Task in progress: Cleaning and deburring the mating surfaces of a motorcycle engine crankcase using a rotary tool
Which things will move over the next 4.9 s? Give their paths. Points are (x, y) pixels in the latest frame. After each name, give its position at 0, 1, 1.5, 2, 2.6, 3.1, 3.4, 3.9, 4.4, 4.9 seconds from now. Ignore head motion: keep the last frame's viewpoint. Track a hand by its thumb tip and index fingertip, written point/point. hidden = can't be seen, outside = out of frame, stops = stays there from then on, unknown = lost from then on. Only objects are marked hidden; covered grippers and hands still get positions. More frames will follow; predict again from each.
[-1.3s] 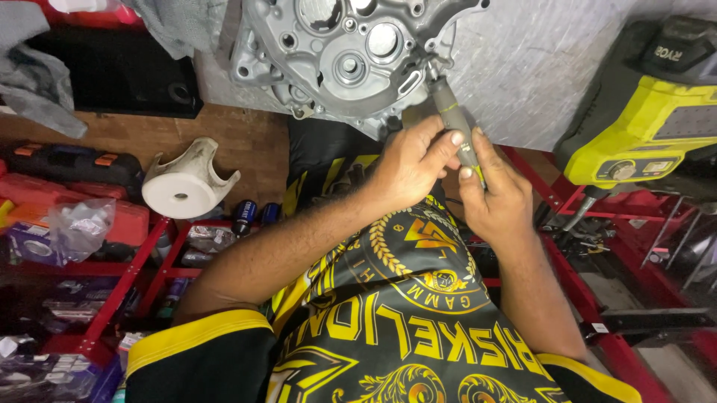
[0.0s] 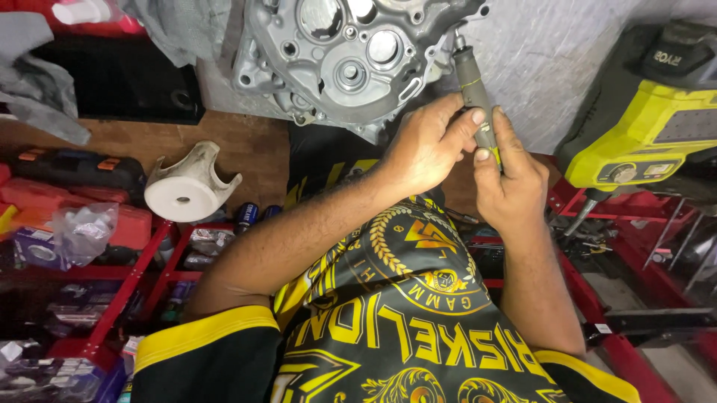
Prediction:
grey pen-style rotary tool handpiece: (475, 96) (468, 110) (466, 113) (457, 128) (457, 119) (450, 136) (458, 121) (453, 132) (485, 93) (481, 92)
left hand: (482, 111)/(478, 111) (475, 120)/(470, 116) (472, 126)/(470, 121) (466, 138)/(465, 134) (465, 132)/(465, 129) (457, 151)/(461, 145) (462, 138)/(461, 137) (460, 145)/(461, 141) (490, 109)/(487, 109) (490, 107)/(485, 105)
right hand: (488, 151)/(497, 111) (483, 157)/(488, 118) (481, 162)/(487, 123) (476, 172)/(480, 134) (475, 168)/(479, 129) (470, 183)/(474, 145) (473, 172)/(477, 135) (471, 178)/(474, 141) (497, 150)/(508, 110) (492, 148)/(503, 107)

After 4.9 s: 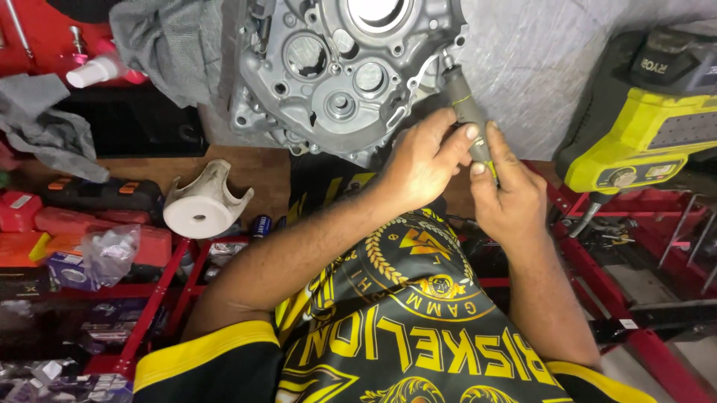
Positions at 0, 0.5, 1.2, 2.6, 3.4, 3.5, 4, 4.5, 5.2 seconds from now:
grey pen-style rotary tool handpiece: (467, 113) (477, 113) (481, 109) (486, 106) (475, 117) (473, 117) (469, 115) (460, 121) (456, 159)
left hand: (475, 129)/(473, 124) (483, 128)/(481, 125) (485, 126)/(484, 123) (491, 124)/(487, 126) (478, 131)/(476, 133) (477, 133)/(475, 135) (473, 130)/(471, 129) (467, 134)/(465, 132) (468, 178)/(466, 163)
right hand: (482, 165)/(490, 127) (492, 166)/(501, 127) (494, 162)/(504, 125) (499, 160)/(510, 120) (487, 166)/(498, 129) (486, 167)/(497, 130) (481, 166)/(492, 130) (474, 168)/(483, 131) (466, 209)/(477, 175)

